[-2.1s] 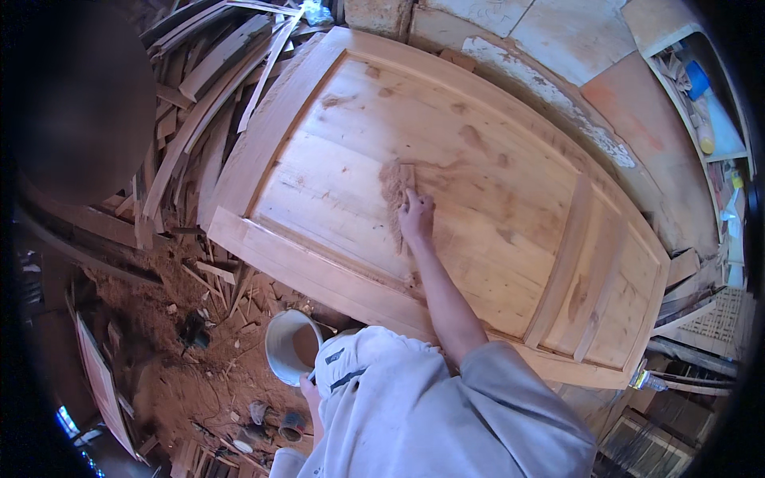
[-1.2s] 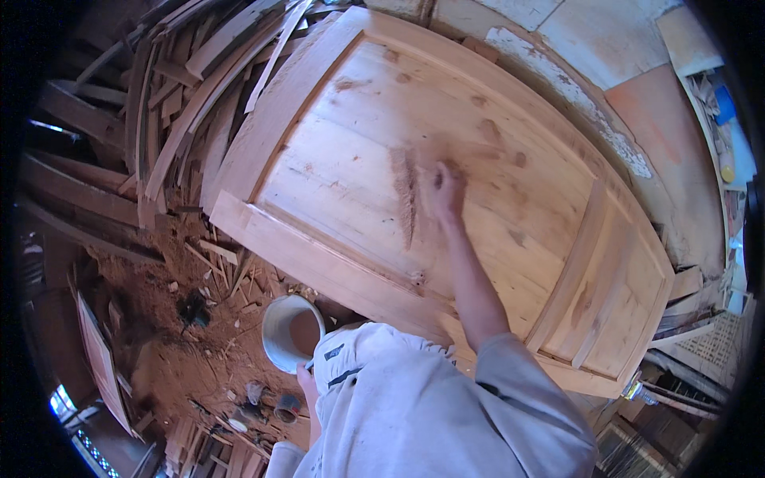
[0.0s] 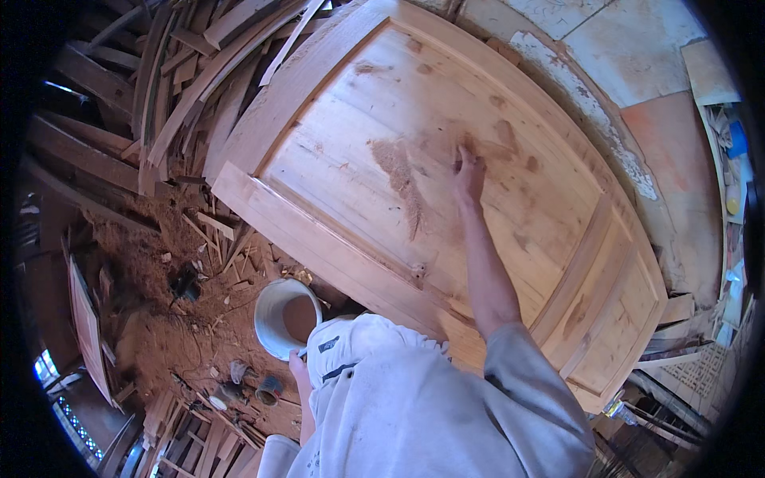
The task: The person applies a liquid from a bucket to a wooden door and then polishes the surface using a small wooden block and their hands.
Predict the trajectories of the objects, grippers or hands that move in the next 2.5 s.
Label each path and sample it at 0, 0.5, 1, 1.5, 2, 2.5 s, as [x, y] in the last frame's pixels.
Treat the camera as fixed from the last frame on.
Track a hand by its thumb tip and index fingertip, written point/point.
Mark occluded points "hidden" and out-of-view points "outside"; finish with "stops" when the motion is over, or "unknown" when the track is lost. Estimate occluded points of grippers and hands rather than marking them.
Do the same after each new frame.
small wooden block: [464, 161] [410, 167] [457, 161] [481, 164] [476, 189] [528, 180]
right hand: [453, 163]/[455, 146] [423, 171]/[421, 152] [454, 169]/[452, 154] [475, 166]/[477, 151] [477, 178]/[483, 160] [525, 175]/[533, 167]

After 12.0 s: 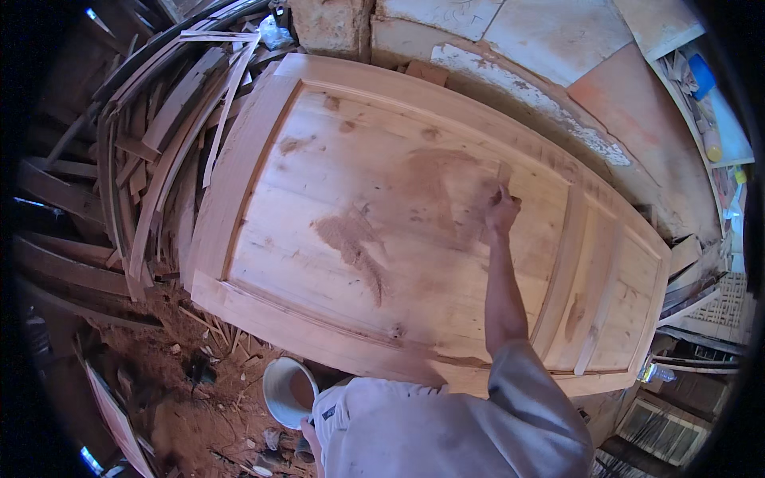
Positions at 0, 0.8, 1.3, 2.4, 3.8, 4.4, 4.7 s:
small wooden block: [498, 196] [491, 185] [398, 188] [456, 181] [439, 189] [451, 199] [464, 204]
right hand: [491, 193]/[496, 192] [482, 185]/[485, 175] [399, 199]/[397, 182] [455, 189]/[455, 172] [439, 202]/[436, 182] [456, 206]/[451, 191] [463, 217]/[462, 198]

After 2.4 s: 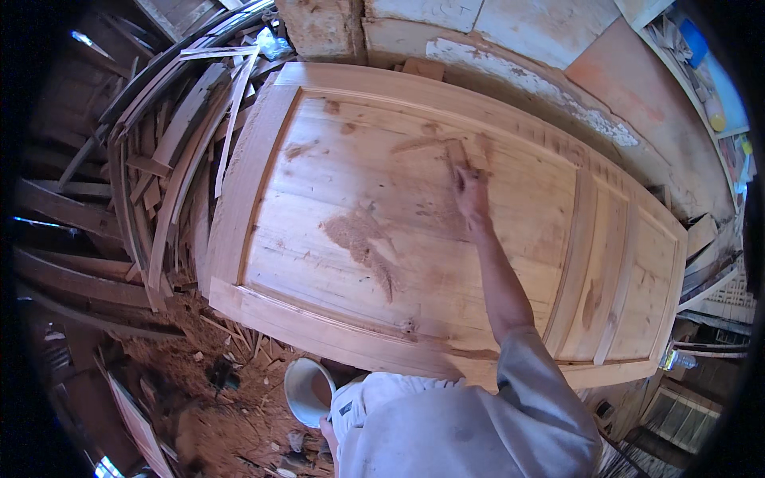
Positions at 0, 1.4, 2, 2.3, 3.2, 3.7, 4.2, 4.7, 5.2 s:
small wooden block: [459, 173] [442, 183] [455, 192] [468, 195] [454, 299] stops
left hand: [324, 413]/[331, 413] [327, 411]/[334, 411] [328, 412]/[334, 411] [328, 413]/[334, 412] [331, 417]/[338, 416] [332, 420]/[339, 419] [331, 420]/[339, 420] [336, 419]/[344, 418] [338, 418]/[346, 418]
right hand: [460, 182]/[458, 164] [444, 195]/[439, 176] [461, 198]/[454, 184] [468, 209]/[466, 190] [454, 285]/[462, 269] [428, 183]/[446, 153] unknown

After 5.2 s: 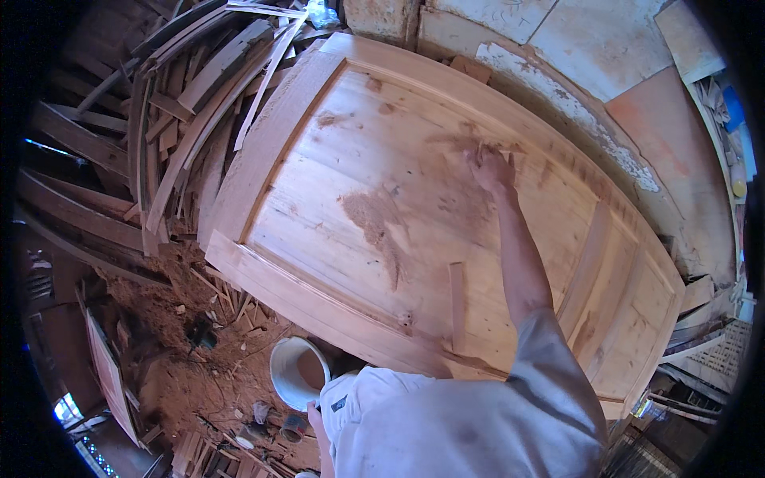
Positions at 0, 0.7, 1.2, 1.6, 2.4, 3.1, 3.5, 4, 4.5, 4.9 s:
small wooden block: [457, 306] [457, 306] [458, 302] [509, 195] [462, 175] [542, 193] [478, 171] [460, 167] [487, 160] [489, 156]
right hand: [463, 166]/[480, 153] [460, 176]/[477, 155] [452, 316]/[467, 296] [500, 205]/[509, 189] [467, 183]/[469, 166] [532, 198]/[540, 183] [488, 185]/[491, 166] [467, 177]/[466, 158] [485, 170]/[489, 156] [481, 170]/[480, 152]

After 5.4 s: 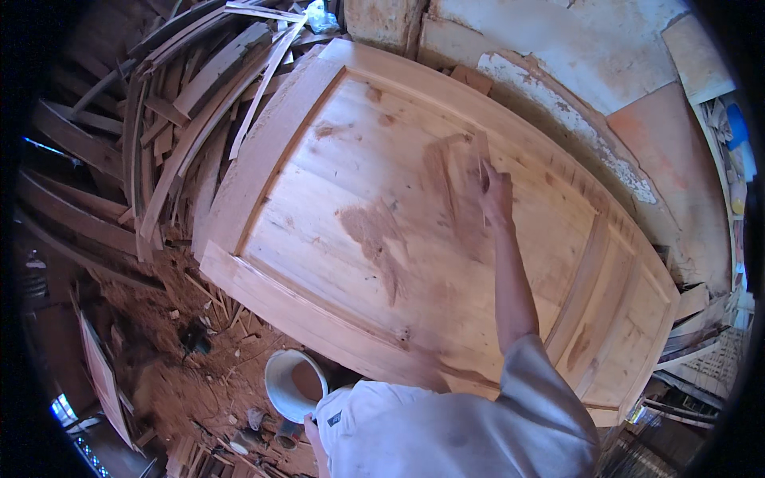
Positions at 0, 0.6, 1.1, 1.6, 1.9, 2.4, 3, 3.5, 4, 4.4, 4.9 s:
small wooden block: [484, 170] [474, 265] [474, 265] [474, 265] [474, 265] [474, 265] [474, 265] [474, 265] [484, 227] [480, 170] [452, 166]
right hand: [474, 180]/[477, 159] [414, 180]/[427, 150] [433, 157]/[457, 136] [440, 149]/[463, 131] [435, 160]/[458, 140] [442, 155]/[461, 136] [441, 155]/[462, 136] [445, 151]/[465, 134] [479, 239]/[490, 220] [478, 180]/[481, 165] [455, 177]/[455, 157]

